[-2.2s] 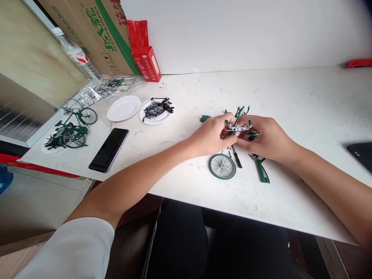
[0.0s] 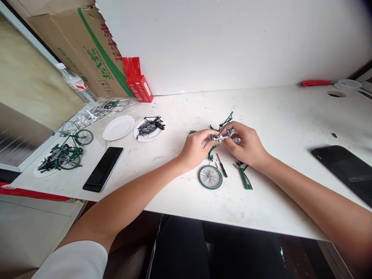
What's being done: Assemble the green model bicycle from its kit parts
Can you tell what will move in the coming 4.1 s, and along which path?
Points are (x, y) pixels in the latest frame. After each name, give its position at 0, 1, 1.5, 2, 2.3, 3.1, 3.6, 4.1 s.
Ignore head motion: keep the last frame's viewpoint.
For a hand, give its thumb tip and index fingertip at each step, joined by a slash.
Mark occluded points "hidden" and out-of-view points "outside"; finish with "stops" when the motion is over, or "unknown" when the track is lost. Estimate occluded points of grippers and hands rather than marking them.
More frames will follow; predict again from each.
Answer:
green model bicycle frame with handlebars: (221, 133) (215, 123) (215, 124) (219, 126) (207, 115) (206, 121) (210, 124) (217, 127)
left hand: (219, 141)/(220, 135) (213, 123)/(210, 126) (214, 126)/(214, 126) (221, 136)/(224, 128) (213, 123)/(213, 116) (214, 125)/(207, 117) (214, 124)/(211, 118) (219, 131)/(218, 126)
right hand: (223, 139)/(221, 136) (226, 126)/(233, 115) (230, 121)/(224, 120) (231, 120)/(226, 121) (227, 123)/(227, 118) (215, 136)/(215, 136) (219, 134)/(219, 134) (220, 132)/(219, 132)

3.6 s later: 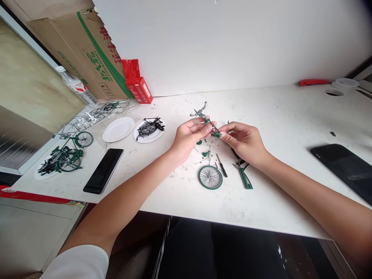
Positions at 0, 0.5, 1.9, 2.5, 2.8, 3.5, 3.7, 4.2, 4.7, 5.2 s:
green model bicycle frame with handlebars: (209, 124) (216, 127) (212, 127) (205, 127) (205, 128) (207, 130) (207, 130) (209, 130) (213, 133) (213, 134)
small black screwdriver: (222, 167) (222, 167) (222, 167) (223, 169) (234, 167) (229, 165) stops
left hand: (214, 124)/(210, 119) (218, 131)/(217, 126) (218, 135)/(213, 128) (207, 130)/(210, 123) (208, 131)/(212, 123) (209, 132)/(212, 126) (209, 132)/(214, 123) (210, 129)/(217, 123) (218, 135)/(221, 130) (220, 136)/(221, 130)
right hand: (218, 134)/(218, 134) (219, 132)/(218, 133) (215, 139)/(216, 134) (220, 163)/(220, 160) (221, 156)/(218, 155) (215, 160)/(217, 163) (214, 149)/(215, 149) (226, 133)/(224, 134) (225, 130)/(223, 129) (223, 132)/(222, 131)

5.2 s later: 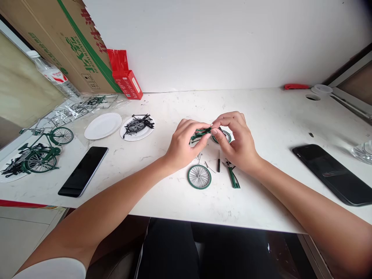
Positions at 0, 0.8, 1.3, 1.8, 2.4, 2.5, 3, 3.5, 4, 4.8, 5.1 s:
left hand: (209, 134)/(210, 128) (209, 134)/(209, 129) (209, 134)/(210, 130) (208, 134)/(209, 130) (207, 135)/(208, 131) (207, 136)/(208, 131) (206, 136)/(207, 133) (205, 137)/(208, 134) (204, 138)/(206, 136) (206, 137)/(208, 133) (208, 134)/(210, 129)
right hand: (212, 130)/(212, 129) (211, 131)/(211, 132) (210, 132)/(211, 133) (210, 133)/(209, 133) (209, 134)/(209, 133) (209, 135)/(209, 133) (207, 136)/(207, 133) (206, 137)/(207, 134) (206, 137)/(207, 136) (208, 134)/(208, 134) (211, 130)/(211, 131)

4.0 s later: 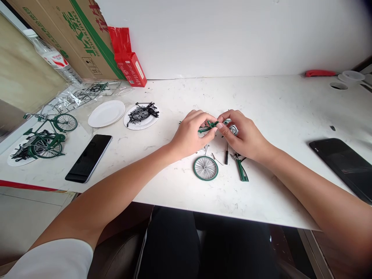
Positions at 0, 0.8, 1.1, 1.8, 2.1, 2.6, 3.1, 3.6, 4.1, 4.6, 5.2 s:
left hand: (213, 128)/(216, 125) (215, 127)/(218, 123) (218, 123)/(221, 117) (218, 122)/(222, 115) (218, 122)/(222, 114) (219, 122)/(221, 113) (220, 122)/(222, 114) (220, 122)/(223, 114) (221, 123)/(223, 115) stops
right hand: (216, 126)/(216, 126) (218, 123)/(217, 123) (222, 119)/(221, 120) (222, 118)/(219, 117) (225, 116)/(222, 117) (223, 118)/(220, 117) (224, 118)/(221, 116) (226, 118)/(223, 118) stops

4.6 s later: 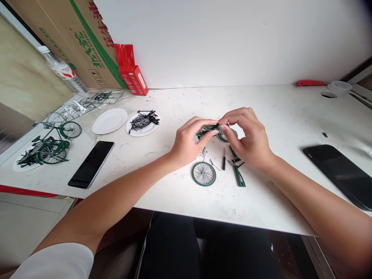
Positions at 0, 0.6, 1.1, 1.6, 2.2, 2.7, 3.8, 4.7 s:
green model bicycle frame with handlebars: (209, 129) (209, 129) (210, 130) (210, 129) (210, 129) (210, 129) (184, 101) (179, 106)
left hand: (217, 132)/(219, 124) (219, 133)/(221, 125) (219, 133)/(220, 125) (219, 133)/(219, 125) (219, 132)/(218, 124) (218, 131)/(218, 124) (189, 103)/(187, 95) (184, 106)/(185, 101)
right hand: (221, 127)/(218, 127) (221, 126)/(219, 128) (223, 127)/(219, 127) (221, 127)/(219, 127) (220, 128)/(218, 128) (220, 127)/(219, 126) (223, 125)/(220, 123) (230, 98)/(229, 101)

